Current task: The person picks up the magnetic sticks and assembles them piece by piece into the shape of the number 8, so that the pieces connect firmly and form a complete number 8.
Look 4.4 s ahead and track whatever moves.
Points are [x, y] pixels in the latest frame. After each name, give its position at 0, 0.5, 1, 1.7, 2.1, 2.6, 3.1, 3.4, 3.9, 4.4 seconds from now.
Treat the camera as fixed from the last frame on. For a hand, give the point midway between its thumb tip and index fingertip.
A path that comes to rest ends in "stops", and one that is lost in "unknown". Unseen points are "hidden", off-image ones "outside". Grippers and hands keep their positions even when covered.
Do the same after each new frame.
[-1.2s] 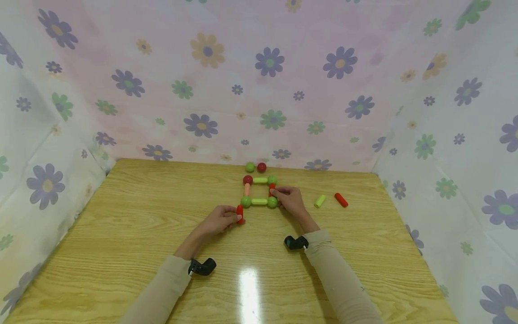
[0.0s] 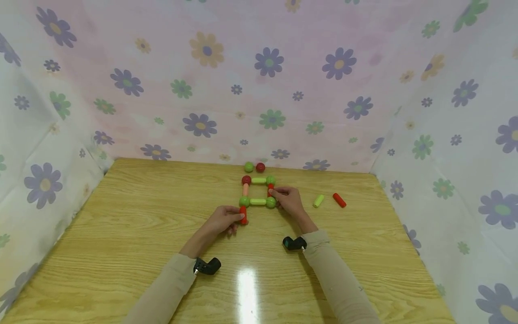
left hand: [247, 216] [248, 215] [247, 214] [240, 211] [236, 197] [236, 184] [241, 172] [248, 164] [257, 165] [247, 168]

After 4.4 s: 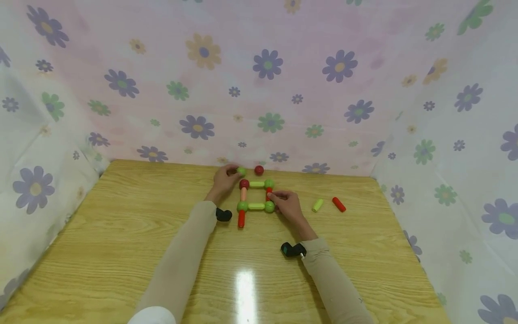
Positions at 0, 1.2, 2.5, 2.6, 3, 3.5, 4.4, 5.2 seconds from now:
green magnetic ball: [241, 172] [232, 182] [231, 217] [229, 219] [232, 226] [237, 231] stops
left hand: [245, 171] [234, 183] [233, 218] [233, 219] [236, 227] [240, 230] stops

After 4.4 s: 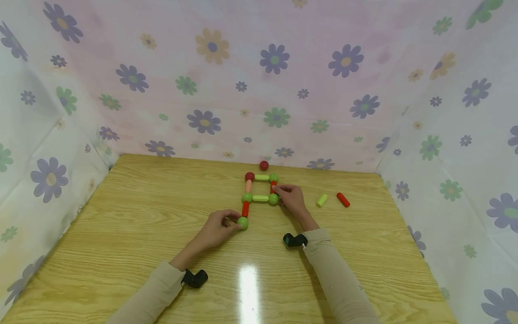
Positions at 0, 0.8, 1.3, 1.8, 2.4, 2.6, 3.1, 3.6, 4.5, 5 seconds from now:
yellow-green magnetic stick: [322, 200] [322, 200] [322, 200] [322, 200] [322, 200] [322, 200] [322, 200] [321, 200] [320, 205] [310, 206]
right hand: [278, 188] [279, 188] [278, 190] [278, 192] [282, 193] [290, 190] [327, 189] [330, 199] [327, 203] [322, 206]

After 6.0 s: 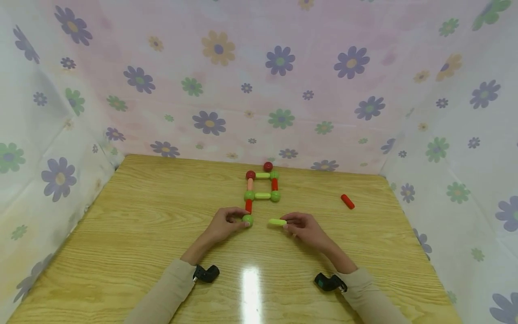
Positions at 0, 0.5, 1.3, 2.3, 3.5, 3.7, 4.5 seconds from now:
yellow-green magnetic stick: [278, 222] [269, 222] [263, 220] stops
right hand: [288, 224] [280, 222] [274, 220] [275, 218] [275, 156] [273, 157] [271, 164]

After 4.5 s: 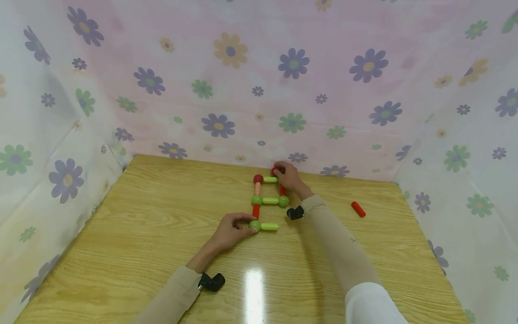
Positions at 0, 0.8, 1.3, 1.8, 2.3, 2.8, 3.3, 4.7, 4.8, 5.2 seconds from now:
dark red magnetic ball: [276, 171] [287, 168] [287, 198] [287, 219] [286, 226] stops
right hand: [279, 168] [292, 166] [292, 196] [293, 217] [293, 223] [292, 225] [291, 226] [369, 204] stops

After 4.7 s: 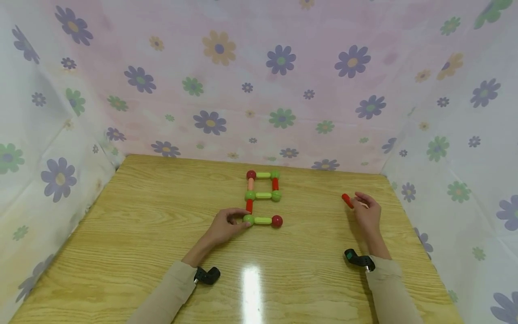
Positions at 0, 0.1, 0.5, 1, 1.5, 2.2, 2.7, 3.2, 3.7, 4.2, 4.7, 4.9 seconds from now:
red magnetic stick: [348, 201] [348, 201] [348, 201] [349, 199] [353, 200] [317, 205] [294, 215] [284, 210] [279, 208] stops
right hand: [358, 196] [359, 196] [357, 199] [356, 200] [361, 200] [324, 205] [299, 215] [291, 209] [286, 208] [284, 207] stops

